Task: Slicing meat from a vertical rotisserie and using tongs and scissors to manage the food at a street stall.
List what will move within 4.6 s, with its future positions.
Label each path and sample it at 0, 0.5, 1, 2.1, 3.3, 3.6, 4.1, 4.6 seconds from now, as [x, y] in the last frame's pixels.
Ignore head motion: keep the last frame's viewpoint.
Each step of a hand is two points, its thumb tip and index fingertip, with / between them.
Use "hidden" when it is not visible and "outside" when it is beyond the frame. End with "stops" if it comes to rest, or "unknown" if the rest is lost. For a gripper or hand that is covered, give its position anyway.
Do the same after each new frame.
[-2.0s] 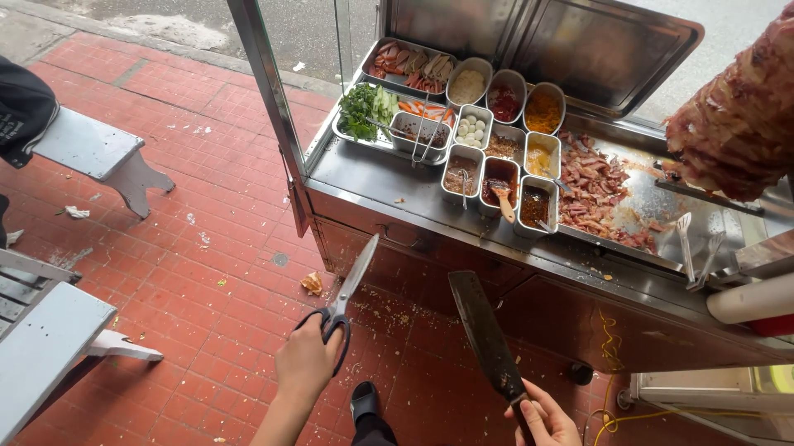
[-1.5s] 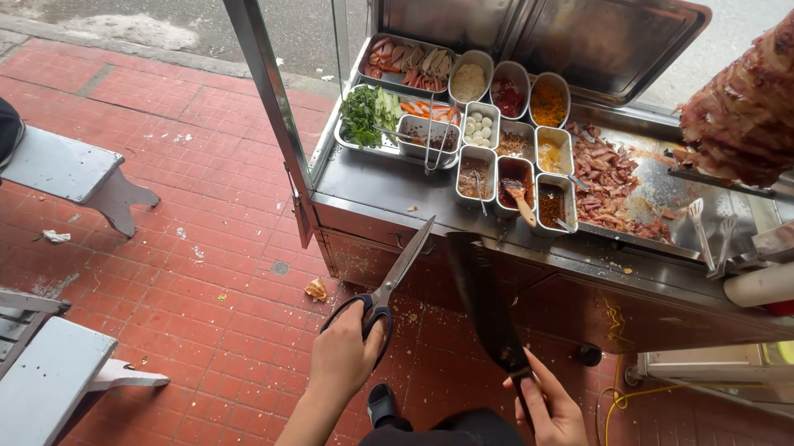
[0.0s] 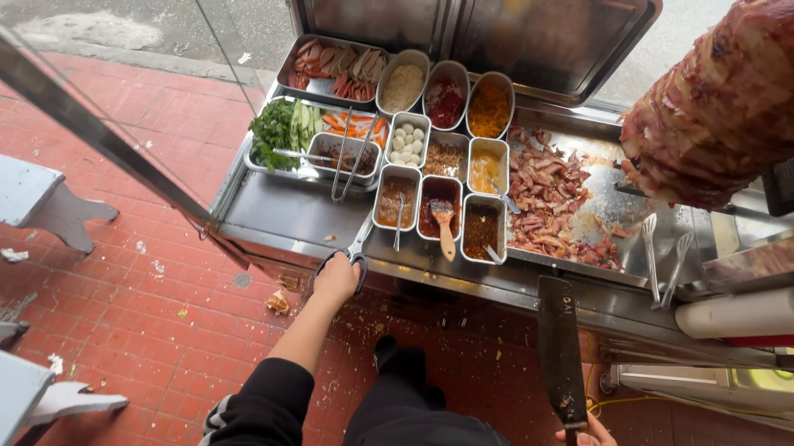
dark-handled scissors: [352, 253] [358, 225] [355, 225] [404, 188] stops
long carving knife: hidden [533, 289] [524, 260] outside outside outside [785, 3] outside
metal tongs: [352, 156] [352, 156] [352, 156] [431, 153] [684, 92] [690, 84] stops
left hand: [356, 264]/[345, 266] [360, 248]/[358, 237] [357, 244]/[358, 244] [434, 177]/[420, 167] [672, 120]/[656, 113] [676, 119]/[657, 112] stops

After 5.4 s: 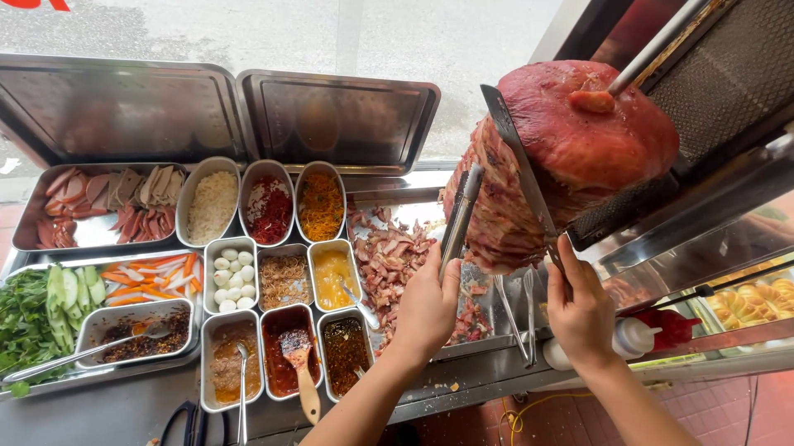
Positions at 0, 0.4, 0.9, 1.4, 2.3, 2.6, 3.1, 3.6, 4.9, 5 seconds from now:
long carving knife: [525, 176] [519, 169] [513, 179] [518, 200] [508, 217] [494, 176] [499, 210] [498, 227] [485, 224] [488, 229]
metal tongs: [460, 217] [463, 216] [458, 230] [462, 224] [451, 244] [442, 248] [426, 261] [431, 251] [424, 265] [426, 262]
left hand: [457, 263]/[441, 245] [458, 263]/[442, 244] [460, 265]/[444, 244] [458, 271]/[450, 251] [448, 275]/[444, 250] [435, 280]/[431, 256] [424, 295]/[413, 277] [429, 284]/[425, 265] [419, 295]/[413, 280] [422, 295]/[416, 279]
right hand: [554, 265]/[560, 239] [543, 260]/[550, 231] [537, 265]/[545, 238] [543, 283]/[552, 252] [532, 295]/[540, 261] [519, 269]/[525, 235] [523, 294]/[531, 257] [523, 312]/[528, 273] [503, 302]/[510, 271] [507, 305]/[515, 276]

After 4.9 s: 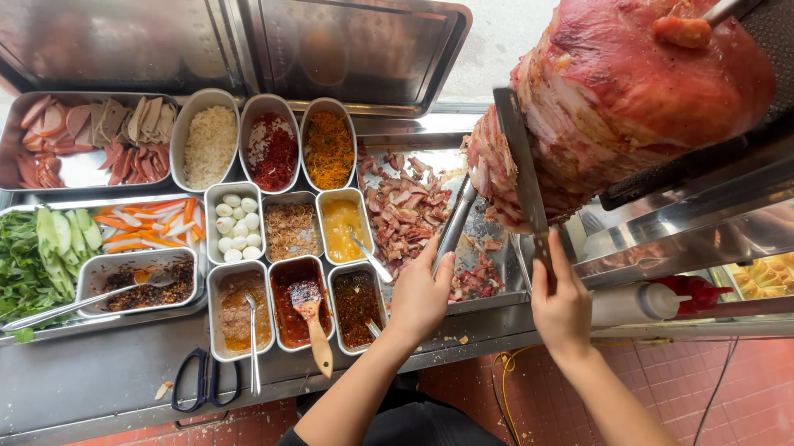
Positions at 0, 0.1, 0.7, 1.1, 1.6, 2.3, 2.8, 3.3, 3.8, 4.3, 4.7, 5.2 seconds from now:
long carving knife: [525, 176] [527, 182] [509, 138] [507, 162] [498, 153] [501, 201] [492, 174] [487, 173] [479, 244] [552, 227] [628, 232] [650, 116]
metal tongs: [455, 219] [458, 216] [464, 219] [443, 226] [440, 222] [448, 225] [450, 229] [446, 232] [405, 257] [488, 252] [496, 252] [505, 218]
left hand: [450, 253]/[440, 235] [453, 253]/[444, 234] [464, 255]/[454, 235] [442, 256]/[435, 238] [443, 246]/[441, 237] [448, 251]/[445, 236] [449, 255]/[443, 239] [445, 256]/[439, 239] [395, 295]/[393, 259] [483, 302]/[472, 273] [500, 302]/[487, 273] [501, 277]/[485, 244]
right hand: [536, 262]/[549, 230] [540, 265]/[554, 235] [524, 225]/[535, 194] [525, 246]/[535, 218] [514, 243]/[523, 214] [512, 272]/[522, 243] [509, 257]/[516, 225] [503, 260]/[512, 226] [506, 326]/[512, 292] [549, 333]/[582, 304] [617, 331]/[624, 316] [632, 251]/[681, 226]

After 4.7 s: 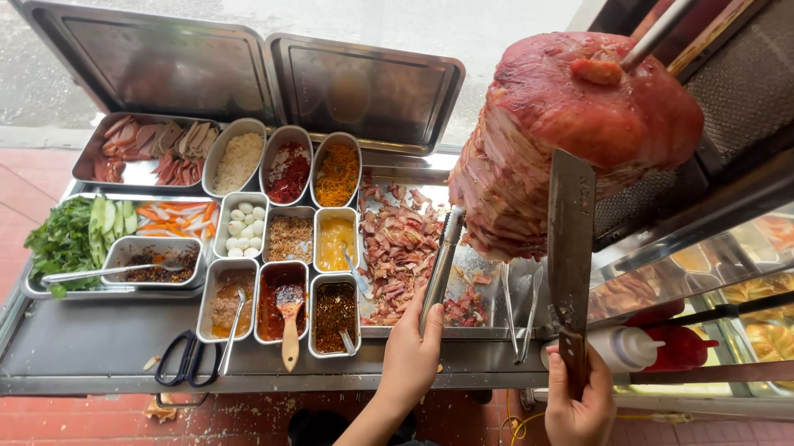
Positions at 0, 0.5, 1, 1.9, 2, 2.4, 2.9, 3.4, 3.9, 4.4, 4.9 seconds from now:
long carving knife: [571, 258] [570, 144] [578, 130] [551, 113] [551, 107] [556, 117] [549, 120] [533, 103] [528, 106] [522, 115] [534, 141]
metal tongs: [442, 264] [442, 228] [454, 212] [460, 190] [459, 191] [460, 190] [460, 189] [459, 188] [459, 185] [458, 184] [447, 196]
left hand: [437, 308]/[435, 285] [429, 278]/[428, 253] [436, 259]/[439, 236] [445, 237]/[445, 218] [444, 236]/[442, 217] [445, 235]/[443, 216] [445, 236]/[444, 216] [444, 237]/[443, 216] [443, 234]/[440, 215] [442, 237]/[440, 216] [435, 241]/[441, 214]
right hand: [556, 356]/[565, 342] [563, 271]/[597, 245] [570, 258]/[598, 231] [562, 217]/[579, 190] [564, 218]/[577, 190] [565, 230]/[576, 205] [556, 228]/[568, 202] [549, 216]/[559, 188] [546, 213]/[555, 182] [543, 230]/[551, 199] [555, 255]/[567, 225]

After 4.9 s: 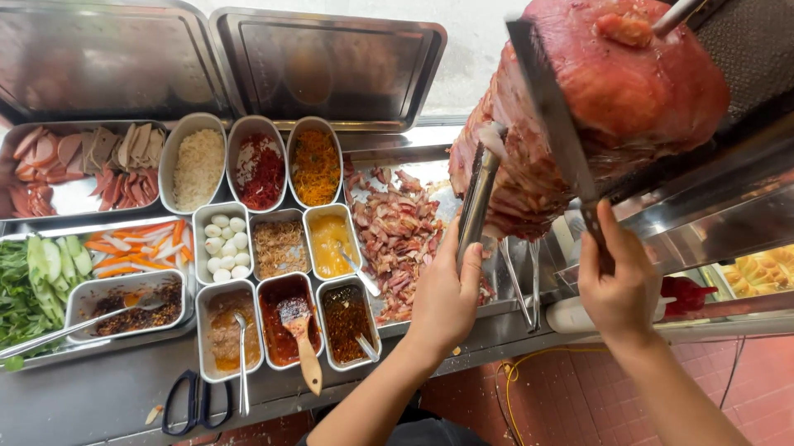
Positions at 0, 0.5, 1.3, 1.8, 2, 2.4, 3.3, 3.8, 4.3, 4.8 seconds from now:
long carving knife: [557, 126] [556, 170] [530, 141] [531, 177] [528, 153] [526, 153] [503, 158] [504, 184] [506, 210] [504, 236]
metal tongs: [478, 198] [482, 214] [481, 217] [472, 229] [464, 234] [466, 231] [461, 237] [449, 251] [439, 267] [445, 263]
left hand: [475, 250]/[469, 216] [479, 264]/[462, 234] [480, 267]/[462, 236] [469, 273]/[457, 243] [462, 278]/[445, 250] [466, 281]/[450, 252] [457, 284]/[442, 255] [449, 291]/[433, 270] [441, 297]/[432, 283] [448, 291]/[438, 273]
right hand: [587, 242]/[606, 215] [573, 264]/[588, 234] [554, 253]/[567, 218] [554, 280]/[571, 240] [561, 259]/[571, 219] [554, 252]/[564, 216] [528, 258]/[539, 217] [519, 283]/[530, 246] [515, 296]/[527, 268] [520, 308]/[532, 283]

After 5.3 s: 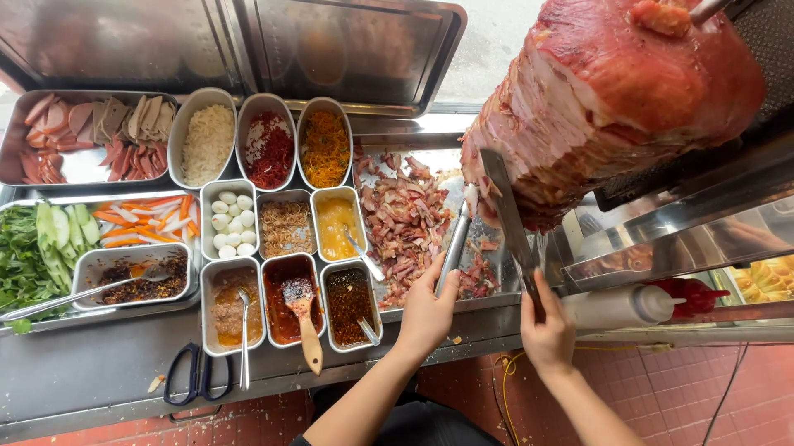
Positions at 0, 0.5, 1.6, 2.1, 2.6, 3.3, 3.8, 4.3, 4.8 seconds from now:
long carving knife: [510, 223] [498, 194] hidden hidden [501, 321] [610, 218] [535, 206] [652, 121] [634, 13]
metal tongs: [454, 245] [455, 247] [421, 288] [430, 320] [456, 335] [519, 245] [489, 216] [476, 207] [508, 138]
left hand: [454, 273]/[446, 252] [455, 277]/[443, 255] [405, 319]/[390, 293] [397, 372]/[385, 347] [455, 380]/[444, 351] [529, 287]/[509, 262] [497, 251]/[469, 228] [474, 246]/[471, 217] [500, 201]/[482, 163]
right hand: [522, 291]/[533, 267] [515, 275]/[526, 247] unknown

